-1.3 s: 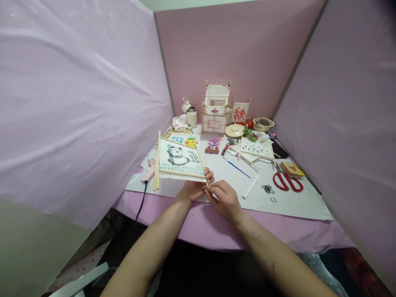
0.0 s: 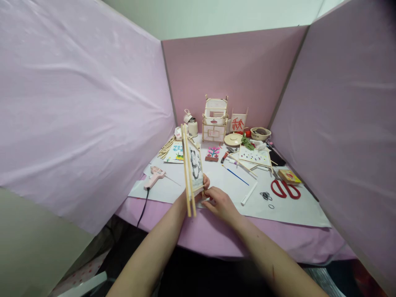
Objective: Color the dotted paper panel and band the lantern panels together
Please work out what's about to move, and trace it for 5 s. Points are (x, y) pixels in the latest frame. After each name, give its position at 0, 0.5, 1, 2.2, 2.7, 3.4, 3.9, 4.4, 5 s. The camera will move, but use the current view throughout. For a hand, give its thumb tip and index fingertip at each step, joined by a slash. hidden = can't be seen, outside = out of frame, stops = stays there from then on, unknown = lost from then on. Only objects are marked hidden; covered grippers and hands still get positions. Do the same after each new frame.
paired panda and bird lantern panels: (192, 167) (203, 163) (210, 165) (211, 182) (210, 182) (215, 180) (221, 172) stops
left hand: (205, 180)/(204, 185) (189, 169)/(191, 172) (194, 172)/(195, 177) (189, 156)/(193, 156) (187, 159)/(190, 160) (180, 152)/(181, 152) (196, 173)/(197, 175) (197, 171)/(200, 169) (196, 169)/(197, 171)
right hand: (205, 200)/(205, 200) (237, 171)/(232, 173) (234, 172)/(232, 170) (225, 177)/(222, 179) (224, 179)/(222, 183) (229, 177)/(227, 181) (236, 173)/(234, 177) (236, 173)/(233, 176) (242, 171)/(242, 181)

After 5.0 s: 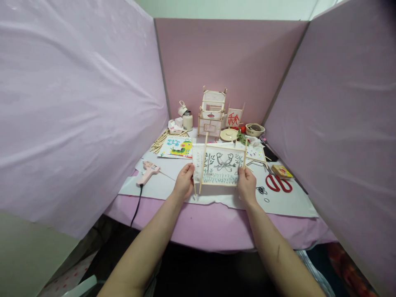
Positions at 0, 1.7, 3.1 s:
paired panda and bird lantern panels: (221, 166) (218, 157) (216, 158)
left hand: (196, 165)/(196, 167) (198, 171)/(197, 171) (199, 181)/(201, 180)
right hand: (242, 167)/(241, 176) (200, 175)/(193, 173) (232, 159)/(227, 158)

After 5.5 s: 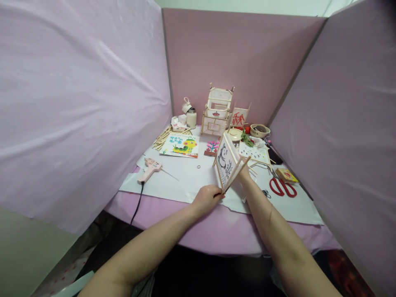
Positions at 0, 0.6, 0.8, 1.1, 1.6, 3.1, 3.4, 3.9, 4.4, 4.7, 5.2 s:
paired panda and bird lantern panels: (228, 163) (191, 139) (191, 140) (202, 145) (206, 148) (206, 149) (206, 149) (205, 148) (204, 147) (202, 144) (205, 137)
dotted paper lantern panel: (254, 154) (254, 154) (254, 154) (254, 154) (254, 154) (254, 154) (254, 154) (254, 152) (260, 152) (257, 154) (217, 153)
left hand: (224, 196)/(223, 199) (205, 175)/(206, 175) (204, 174)/(205, 175) (207, 178)/(207, 179) (208, 180)/(209, 180) (208, 180)/(209, 182) (208, 180)/(209, 181) (203, 178)/(206, 179) (203, 177)/(205, 178) (199, 175)/(200, 176) (195, 177)/(198, 177)
right hand: (228, 155)/(226, 157) (261, 154)/(257, 155) (263, 156)/(258, 156) (230, 166)/(236, 172) (226, 171)/(222, 176) (233, 176)/(235, 178) (258, 157)/(259, 163) (266, 158)/(270, 157) (280, 156)/(287, 159) (274, 158)/(280, 164) (234, 154)/(239, 160)

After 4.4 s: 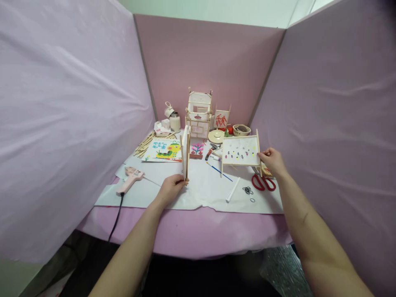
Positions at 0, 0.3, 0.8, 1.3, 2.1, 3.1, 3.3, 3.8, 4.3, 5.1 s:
paired panda and bird lantern panels: (186, 152) (183, 148) (186, 141) (187, 145) (188, 151) (188, 152) (189, 151) (190, 153) (191, 154) (193, 157)
dotted paper lantern panel: (240, 152) (237, 154) (198, 156) (198, 158) (193, 161) (193, 161) (193, 160) (204, 158) (206, 158) (198, 155)
left hand: (186, 182)/(189, 182) (182, 180)/(184, 181) (179, 183)/(182, 182) (180, 185)/(184, 183) (182, 188)/(185, 188) (182, 188)/(185, 188) (182, 189)/(185, 189) (182, 185)/(185, 185) (183, 186)/(186, 184) (191, 190)/(191, 192)
right hand: (259, 154)/(264, 157) (252, 157)/(258, 162) (216, 156)/(221, 161) (212, 154)/(215, 159) (204, 152)/(205, 156) (204, 152)/(205, 156) (204, 152)/(205, 156) (215, 152)/(216, 156) (214, 151)/(214, 155) (204, 150)/(204, 154)

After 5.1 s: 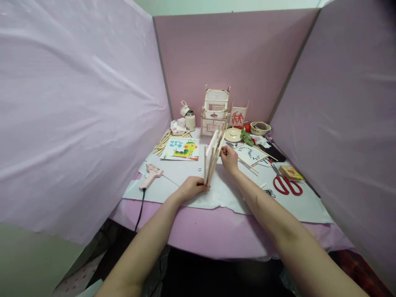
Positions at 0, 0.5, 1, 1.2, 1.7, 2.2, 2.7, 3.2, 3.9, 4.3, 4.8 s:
paired panda and bird lantern panels: (210, 155) (222, 159) (215, 155) (209, 153) (202, 149) (201, 148) stops
dotted paper lantern panel: (217, 154) (237, 160) (222, 155) (216, 155) (211, 156) (210, 155) (205, 148) (206, 147) stops
leaf-painted lantern panel: (251, 154) (251, 154) (251, 154) (251, 154) (249, 152) (253, 142) (213, 153) stops
left hand: (209, 188)/(209, 191) (224, 192)/(225, 195) (212, 188)/(211, 193) (208, 187)/(207, 190) (204, 185)/(205, 185) (203, 184)/(205, 184) (203, 182)/(203, 184) (203, 182)/(203, 183) (203, 183)/(201, 185) (204, 183)/(201, 186) (204, 184)/(204, 185)

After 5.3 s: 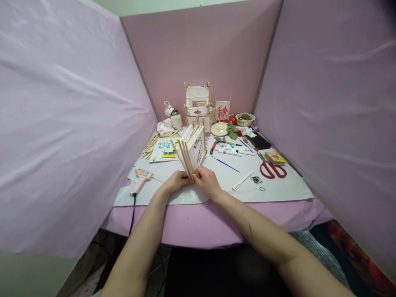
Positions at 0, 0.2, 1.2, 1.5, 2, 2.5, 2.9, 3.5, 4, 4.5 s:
paired panda and bird lantern panels: (184, 143) (184, 143) (184, 143) (184, 142) (187, 145) (188, 151) stops
dotted paper lantern panel: (191, 144) (191, 144) (192, 143) (192, 143) (197, 146) (214, 143) (230, 136) (225, 147) stops
leaf-painted lantern panel: (197, 148) (198, 149) (199, 148) (199, 148) (201, 150) (217, 140) (233, 133) (225, 143) stops
right hand: (194, 174)/(196, 178) (194, 174)/(197, 178) (193, 174)/(196, 178) (193, 174)/(194, 178) (196, 176)/(198, 179) (218, 164)/(219, 168) (239, 148)/(235, 148) (229, 150)/(230, 155) (225, 165)/(225, 165) (222, 170)/(223, 169)

